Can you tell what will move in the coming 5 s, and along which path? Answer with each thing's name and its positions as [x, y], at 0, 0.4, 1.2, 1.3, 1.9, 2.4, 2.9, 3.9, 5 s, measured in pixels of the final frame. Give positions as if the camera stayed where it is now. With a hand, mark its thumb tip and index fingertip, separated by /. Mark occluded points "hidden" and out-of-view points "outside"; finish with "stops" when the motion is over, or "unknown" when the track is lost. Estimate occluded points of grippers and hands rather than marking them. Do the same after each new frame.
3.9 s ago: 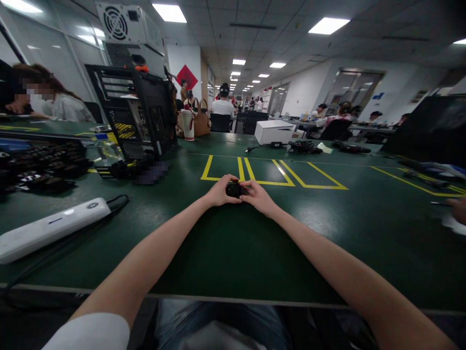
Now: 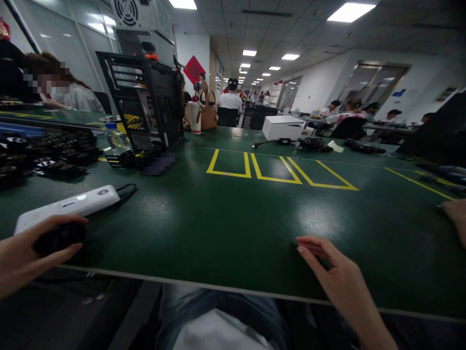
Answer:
black computer mouse: hidden [107, 233] [244, 183] stops
black mouse shell piece: [317, 255] [313, 251] [250, 182] [249, 183] hidden hidden hidden hidden hidden
right hand: [299, 250]/[299, 242] [301, 249]/[298, 239] [248, 180]/[247, 179] [249, 182]/[247, 179] [250, 190]/[250, 180] stops

